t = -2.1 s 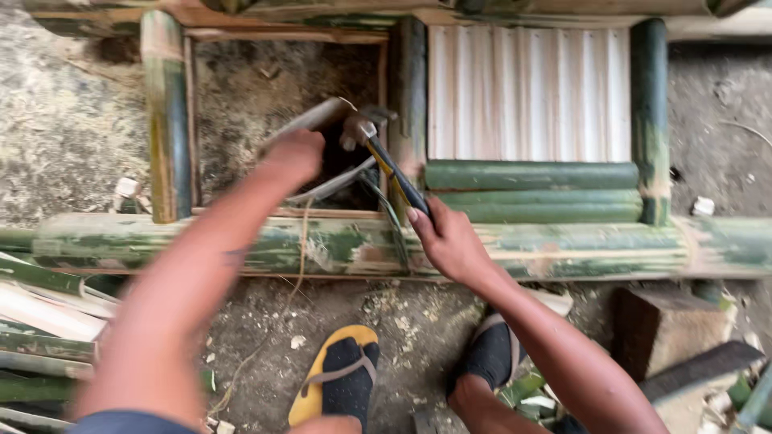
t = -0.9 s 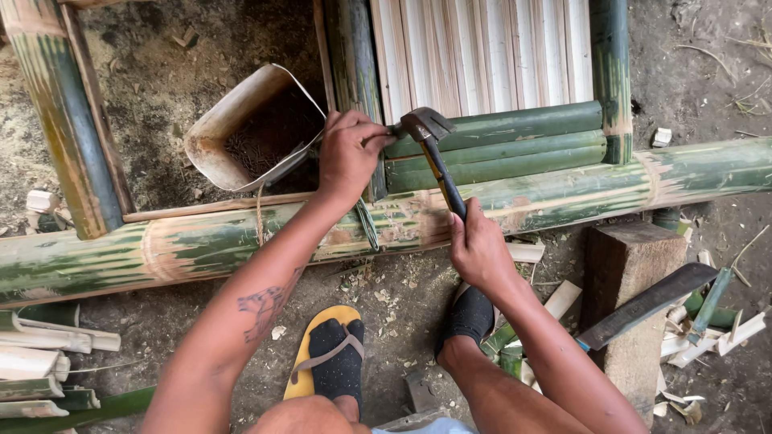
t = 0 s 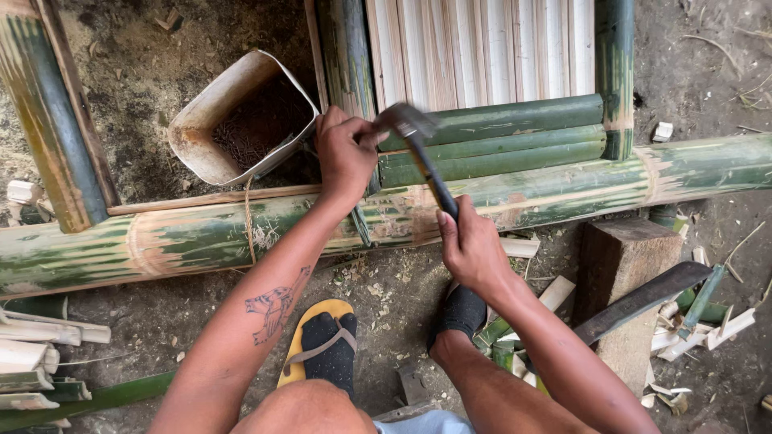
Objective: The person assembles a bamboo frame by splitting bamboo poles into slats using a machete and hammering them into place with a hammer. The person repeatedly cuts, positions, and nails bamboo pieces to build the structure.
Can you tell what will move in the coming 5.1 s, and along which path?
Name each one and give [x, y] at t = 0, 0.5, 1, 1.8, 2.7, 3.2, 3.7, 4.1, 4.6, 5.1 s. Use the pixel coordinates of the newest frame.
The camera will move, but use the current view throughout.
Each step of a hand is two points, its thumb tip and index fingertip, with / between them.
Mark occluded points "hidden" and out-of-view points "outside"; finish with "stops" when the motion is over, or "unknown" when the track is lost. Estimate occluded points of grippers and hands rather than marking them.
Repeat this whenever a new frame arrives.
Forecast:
claw hammer with black and yellow handle: [426, 166] [441, 168] [478, 160] [426, 165] [435, 153] [462, 170] [412, 159] [418, 156] [412, 153] [474, 212]
left hand: [381, 135]/[379, 136] [385, 137]/[377, 135] [448, 193]/[440, 131] [451, 169]/[440, 113] [441, 167]/[437, 115] [436, 164]/[433, 111] [430, 178]/[430, 129] [394, 218]/[392, 173] [393, 218]/[391, 176] [389, 162]/[376, 127]
right hand: [450, 216]/[458, 218] [452, 217]/[463, 223] [491, 213]/[504, 229] [416, 208]/[427, 215] [426, 205]/[434, 211] [424, 221]/[423, 231] [408, 219]/[416, 222] [414, 210]/[420, 213] [413, 219]/[428, 220] [492, 265]/[508, 252]

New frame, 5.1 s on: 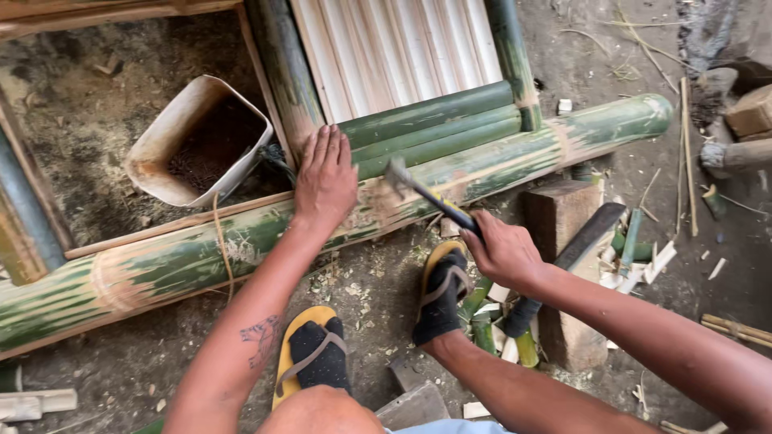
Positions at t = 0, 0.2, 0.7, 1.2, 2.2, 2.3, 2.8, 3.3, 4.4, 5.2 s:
claw hammer with black and yellow handle: [437, 201] [408, 246] [388, 254] [368, 263] stops
green bamboo slat: outside outside outside outside [392, 216] [423, 162] [459, 86] [460, 85] [474, 79] [575, 140]
left hand: [357, 163]/[340, 134] [337, 184]/[340, 179] [177, 361]/[187, 348] outside [346, 275]/[329, 228] [383, 207]/[360, 163] [416, 106]/[405, 82] [412, 101]/[403, 75] [503, 91]/[496, 61] [566, 155]/[549, 130]
right hand: [464, 234]/[475, 221] [451, 264]/[452, 241] [259, 347]/[252, 341] outside [445, 205]/[421, 174] [487, 152]/[457, 119] [497, 78]/[533, 54] [529, 71]/[551, 68] [537, 68]/[564, 60] [612, 195]/[631, 197]

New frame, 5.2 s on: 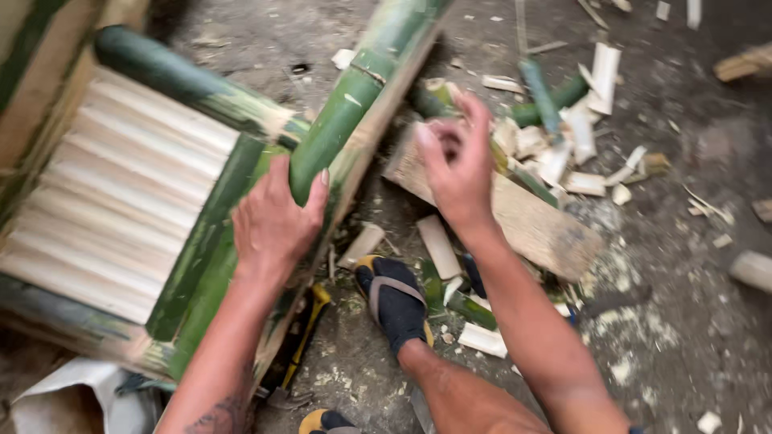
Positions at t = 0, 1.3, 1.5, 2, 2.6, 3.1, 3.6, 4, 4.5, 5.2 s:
machete with dark wrapped handle: hidden [519, 153] [510, 151] [551, 163] [519, 182] [510, 151] [514, 143] [511, 142] [498, 166] [489, 189]
green bamboo slat: [328, 130] [526, 180] [530, 182] [510, 225] [486, 219] [487, 214] [488, 208] [471, 216] [464, 223] [178, 275]
left hand: [323, 176]/[290, 163] [495, 201]/[477, 212] [501, 201]/[482, 210] [464, 251]/[460, 242] [449, 249]/[446, 238] [451, 242]/[445, 235] [454, 240]/[450, 226] [446, 244]/[442, 232] [450, 241]/[431, 231] [219, 267]/[170, 246]
right hand: [426, 137]/[457, 105] [509, 239]/[522, 218] [502, 239]/[514, 222] [522, 249]/[537, 234] [512, 236]/[524, 226] [499, 234]/[513, 221] [497, 230]/[510, 219] [499, 235]/[513, 220] [474, 254]/[505, 239] [239, 199]/[201, 186]

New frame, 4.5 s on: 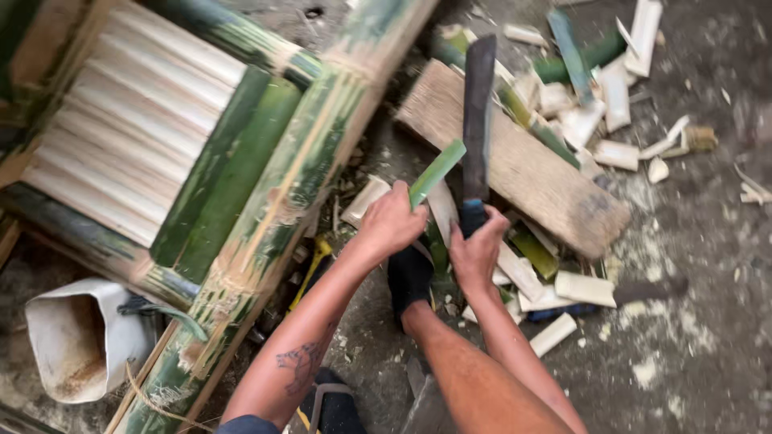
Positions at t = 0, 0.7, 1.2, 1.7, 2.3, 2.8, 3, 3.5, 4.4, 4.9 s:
claw hammer with black and yellow handle: [306, 280] [306, 280] [306, 280] [306, 280] [306, 337] [143, 370] [178, 352] [186, 345] [182, 316] [258, 109]
machete with dark wrapped handle: [476, 133] [463, 151] stops
green bamboo slat: [425, 184] [167, 216] [168, 214] [157, 218] [168, 218] stops
left hand: [418, 208]/[401, 199] [190, 226]/[145, 204] [158, 293]/[129, 284] [150, 298]/[123, 286] outside/[205, 422] [163, 344]/[160, 338] [180, 338]/[177, 331] [162, 351]/[162, 342] [80, 366]/[70, 367] [172, 110]/[175, 104]
right hand: [451, 225]/[482, 209] [205, 160]/[166, 145] [196, 140]/[179, 121] [176, 149]/[149, 132] [306, 354]/[283, 346] [146, 421]/[174, 400] [173, 404]/[199, 386] [177, 400]/[195, 385] [181, 379]/[182, 347] [263, 181]/[271, 164]

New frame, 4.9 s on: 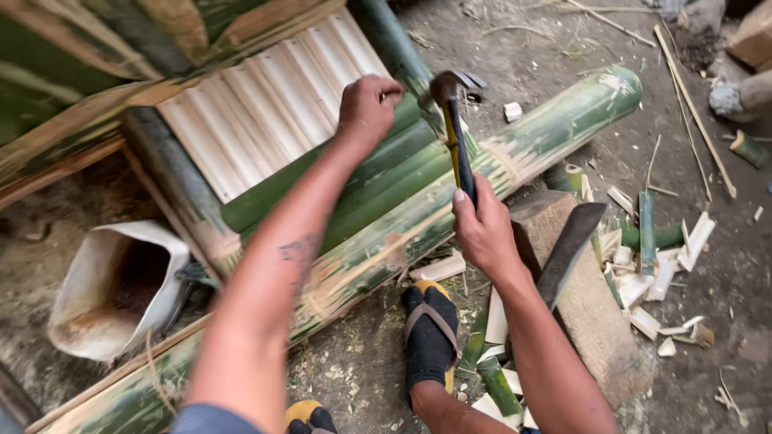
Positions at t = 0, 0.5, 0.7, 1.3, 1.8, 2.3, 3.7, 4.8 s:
claw hammer with black and yellow handle: [456, 139] [464, 121] [460, 123] [444, 126] [457, 121] [437, 123] [424, 118] [215, 290]
left hand: [400, 97]/[402, 94] [409, 96]/[405, 92] [411, 96]/[407, 94] [411, 98]/[406, 96] [410, 121]/[393, 93] [408, 119]/[392, 93] [358, 134]/[353, 104] [151, 295]/[146, 298]
right hand: [459, 196]/[460, 186] [465, 166]/[464, 167] [464, 167]/[468, 173] [452, 171]/[456, 183] [464, 153]/[460, 172] [451, 161]/[461, 169] [439, 161]/[449, 172] [244, 318]/[271, 316]

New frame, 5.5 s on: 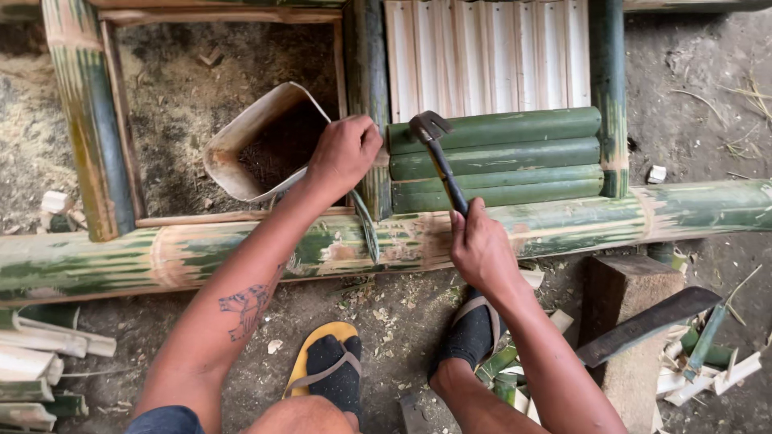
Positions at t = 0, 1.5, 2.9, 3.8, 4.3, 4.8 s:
claw hammer with black and yellow handle: [445, 172] [448, 164] [406, 183] [412, 183] [415, 187] [427, 172]
left hand: [376, 128]/[369, 137] [394, 137]/[389, 138] [402, 145]/[325, 104] [400, 144]/[329, 104] [407, 144]/[331, 103] [407, 141]/[331, 100]
right hand: [455, 209]/[468, 218] [455, 203]/[461, 207] [415, 226]/[428, 231] [410, 220]/[423, 224] [403, 219]/[401, 223] [401, 216]/[391, 226]

